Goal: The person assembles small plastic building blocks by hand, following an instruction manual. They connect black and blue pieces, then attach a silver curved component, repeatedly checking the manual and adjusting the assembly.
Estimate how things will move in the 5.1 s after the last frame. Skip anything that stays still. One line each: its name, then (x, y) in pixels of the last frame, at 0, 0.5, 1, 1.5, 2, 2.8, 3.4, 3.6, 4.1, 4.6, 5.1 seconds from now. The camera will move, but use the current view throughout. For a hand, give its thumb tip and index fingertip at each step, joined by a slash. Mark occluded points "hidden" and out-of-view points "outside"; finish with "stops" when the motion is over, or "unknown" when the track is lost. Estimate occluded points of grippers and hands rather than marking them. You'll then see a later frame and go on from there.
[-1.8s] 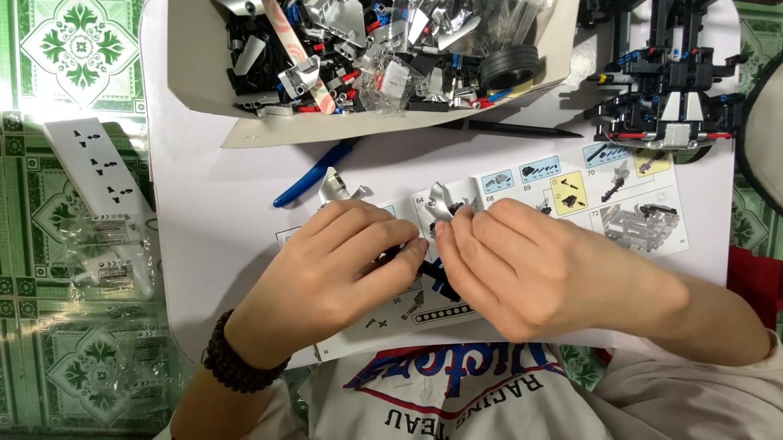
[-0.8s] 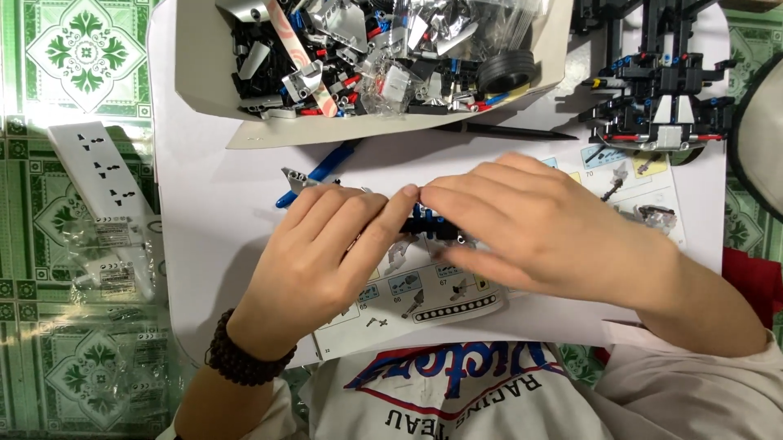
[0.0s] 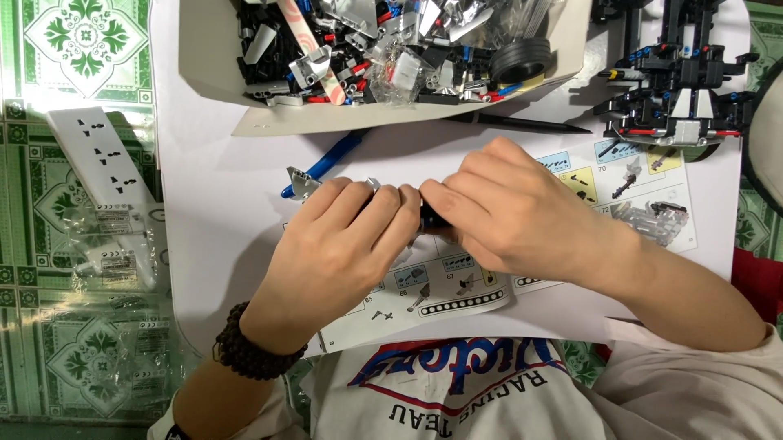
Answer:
black block assembly with blue pins and silver end: (410, 213) (365, 170) (369, 196) (376, 207) (394, 206) (402, 217) (403, 220) (408, 226) (408, 215) (413, 235) (420, 225)
silver curved fender panel: hidden hidden (480, 182) (453, 188) (429, 209) (432, 195) (428, 203) (426, 212) (427, 201) (430, 221) (436, 209)
left hand: (404, 200)/(405, 194) (371, 171)/(359, 144) (381, 193)/(384, 166) (395, 213)/(401, 164) (407, 211)/(380, 178) (401, 206)/(388, 194) (404, 208)/(400, 206) (409, 215)/(397, 225) (411, 211)/(402, 204) (414, 224)/(384, 237) (406, 215)/(417, 212)
right hand: (460, 198)/(430, 189) (438, 254)/(458, 202) (492, 169)/(442, 182) (459, 209)/(465, 121) (436, 234)/(432, 232) (432, 219)/(447, 215) (428, 223)/(444, 228) (427, 234)/(441, 236) (429, 226)/(412, 215) (423, 215)/(456, 230) (433, 201)/(451, 221)

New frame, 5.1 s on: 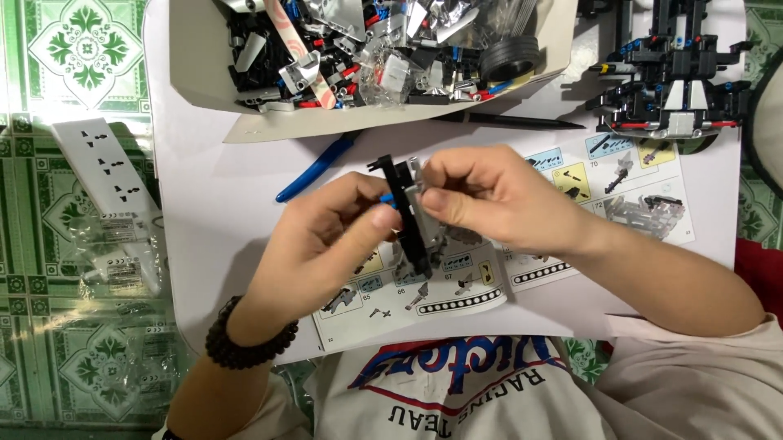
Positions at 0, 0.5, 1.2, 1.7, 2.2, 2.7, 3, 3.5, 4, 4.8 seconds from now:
black block assembly with blue pins and silver end: (407, 226) (417, 255) (416, 240) (410, 205) (407, 209) (400, 201) (408, 213) (425, 243) (417, 252) (447, 252)
silver curved fender panel: (423, 210) (431, 238) (431, 221) (428, 182) (424, 187) (419, 183) (423, 192) (430, 214) (430, 232) hidden
left hand: (392, 217)/(405, 213) (388, 245)/(396, 240) (392, 224)/(399, 219) (404, 218)/(394, 232) (410, 222)/(388, 240) (403, 216)/(384, 187) (380, 211)/(389, 202) (406, 261)/(412, 179) (406, 254)/(418, 220) (426, 255)/(433, 218)
right hand: (419, 202)/(438, 221) (432, 221)/(456, 238) (428, 207)/(454, 226) (431, 209)/(437, 215) (418, 213)/(445, 225) (419, 210)/(415, 221) (430, 186)/(427, 198) (421, 234)/(438, 241) (420, 261)/(430, 254) (435, 230)/(472, 250)

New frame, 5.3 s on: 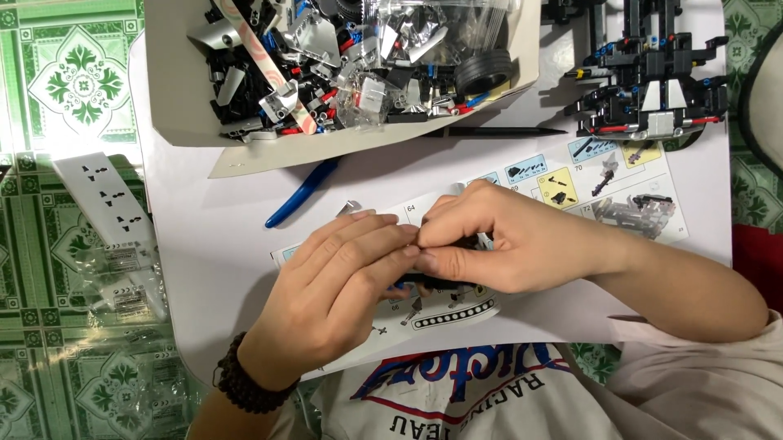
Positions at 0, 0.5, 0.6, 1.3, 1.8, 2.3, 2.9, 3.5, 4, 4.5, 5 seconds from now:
black block assembly with blue pins and silver end: (428, 280) (420, 275) (412, 265) (380, 256) (387, 242) (384, 281) (391, 336) (386, 345) (386, 331) (361, 255) (361, 245)
silver curved fender panel: hidden (402, 244) (412, 238) (399, 234) (403, 250) (407, 267) (412, 326) (406, 337) (409, 323) (394, 250) (379, 246)
left hand: (386, 269)/(410, 251) (394, 278)/(376, 235) (384, 273)/(349, 210) (368, 244)/(377, 246) (376, 245)/(364, 268) (370, 254)/(384, 260) (380, 308)/(373, 312) (380, 322)/(375, 320) (367, 304)/(371, 312) (382, 269)/(357, 230) (382, 244)/(361, 208)
right hand: (415, 264)/(457, 277) (411, 263)/(444, 283) (415, 253)/(429, 264) (404, 243)/(386, 205) (402, 242)/(402, 216) (421, 249)/(409, 228) (415, 299)/(429, 288) (408, 308)/(421, 297) (422, 297)/(424, 283) (421, 235)/(415, 216) (412, 240)/(397, 164)

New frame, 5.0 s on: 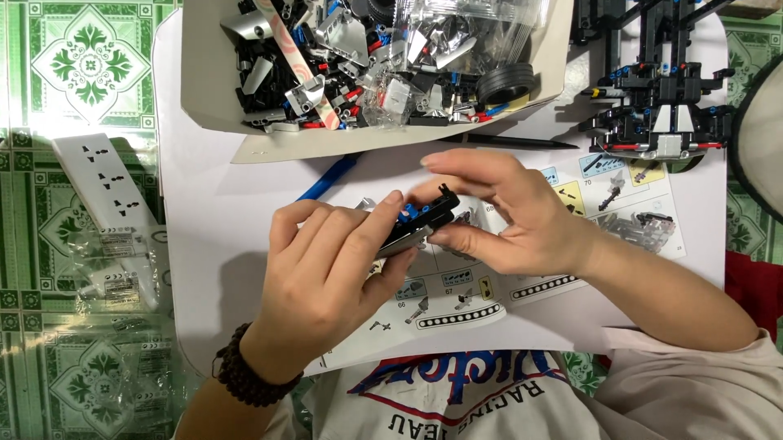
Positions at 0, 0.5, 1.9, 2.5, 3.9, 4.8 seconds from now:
black block assembly with blue pins and silver end: (389, 238) (392, 239) (393, 241) (384, 198) (407, 220) (402, 217)
silver curved fender panel: (406, 241) (415, 250) (416, 252) (416, 210) (419, 231) hidden
left hand: (410, 239)/(395, 201) (421, 246)/(405, 208) (413, 262)/(404, 222) (394, 209)/(361, 181) (409, 232)/(409, 201) (411, 236)/(392, 198)
right hand: (435, 238)/(431, 162) (444, 256)/(438, 232) (448, 262)/(435, 233) (432, 222)/(441, 160) (442, 224)/(428, 213) (455, 219)/(443, 179)

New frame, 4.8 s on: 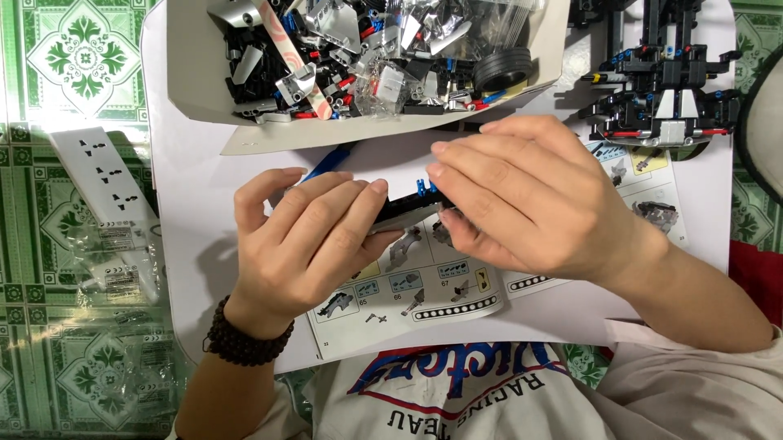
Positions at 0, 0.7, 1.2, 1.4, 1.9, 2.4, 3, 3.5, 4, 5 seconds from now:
black block assembly with blue pins and silver end: (389, 209) (384, 216) (393, 215) (396, 212) (390, 209) (397, 198) (397, 211) (388, 239) (385, 246) (384, 246)
silver curved fender panel: hidden (411, 226) (417, 225) (416, 223) (414, 219) (402, 209) (425, 222) hidden hidden hidden
left hand: (399, 229)/(380, 190) (419, 237)/(397, 198) (409, 225)/(400, 208) (409, 227)/(398, 206) (407, 216)/(392, 194) (420, 213)/(389, 187) (420, 223)/(396, 182) (402, 249)/(400, 204) (405, 252)/(400, 233) (403, 252)/(409, 232)
right hand: (443, 211)/(431, 170) (441, 224)/(442, 188) (431, 223)/(436, 193) (430, 221)/(436, 195) (429, 227)/(408, 176) (503, 341)/(470, 306) (443, 216)/(419, 173) (446, 211)/(421, 191) (449, 202)/(416, 198) (445, 214)/(415, 203)

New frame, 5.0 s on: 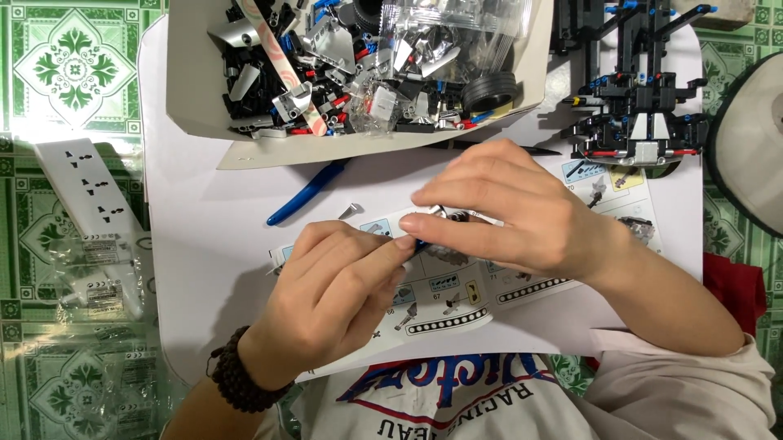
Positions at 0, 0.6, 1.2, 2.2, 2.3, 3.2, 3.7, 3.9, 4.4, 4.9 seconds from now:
black block assembly with blue pins and silver end: (379, 259) (351, 256) (343, 249) (331, 268) (331, 268) (356, 235) (358, 208) (358, 210) (384, 238) (399, 230)
silver curved fender panel: hidden (389, 242) (382, 230) (378, 246) (379, 245) (395, 214) (408, 185) (408, 185) (430, 197) (429, 230)
left hand: (397, 265)/(404, 245) (403, 296)/(416, 264) (401, 296)/(410, 265) (392, 309)/(396, 284) (396, 318)/(400, 279) (332, 277)/(272, 253) (349, 225)/(317, 198) (356, 236)/(305, 210) (357, 235)/(367, 200) (368, 264)/(391, 199)
right hand: (438, 228)/(409, 218) (445, 289)/(417, 232) (435, 304)/(414, 250) (439, 281)/(412, 255) (441, 283)/(414, 248) (444, 249)/(425, 210) (450, 205)/(431, 184) (448, 205)/(432, 177) (455, 205)/(453, 164) (451, 215)/(452, 186)

